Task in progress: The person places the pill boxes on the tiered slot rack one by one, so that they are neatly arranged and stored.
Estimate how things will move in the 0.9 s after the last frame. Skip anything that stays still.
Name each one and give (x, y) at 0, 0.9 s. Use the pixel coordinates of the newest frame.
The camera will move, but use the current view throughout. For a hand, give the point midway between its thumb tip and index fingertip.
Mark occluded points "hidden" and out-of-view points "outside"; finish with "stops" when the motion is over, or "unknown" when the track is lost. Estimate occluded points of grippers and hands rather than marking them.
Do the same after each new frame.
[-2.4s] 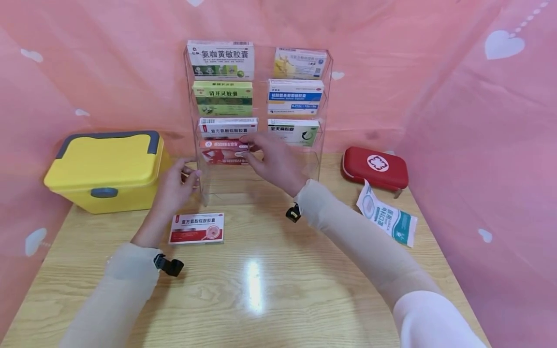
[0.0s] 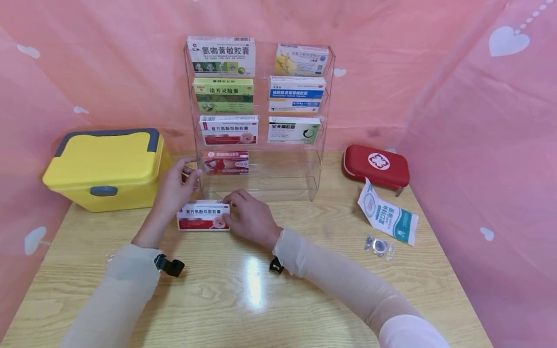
white and red pill box: (204, 217) (273, 163)
right hand: (232, 211) (306, 163)

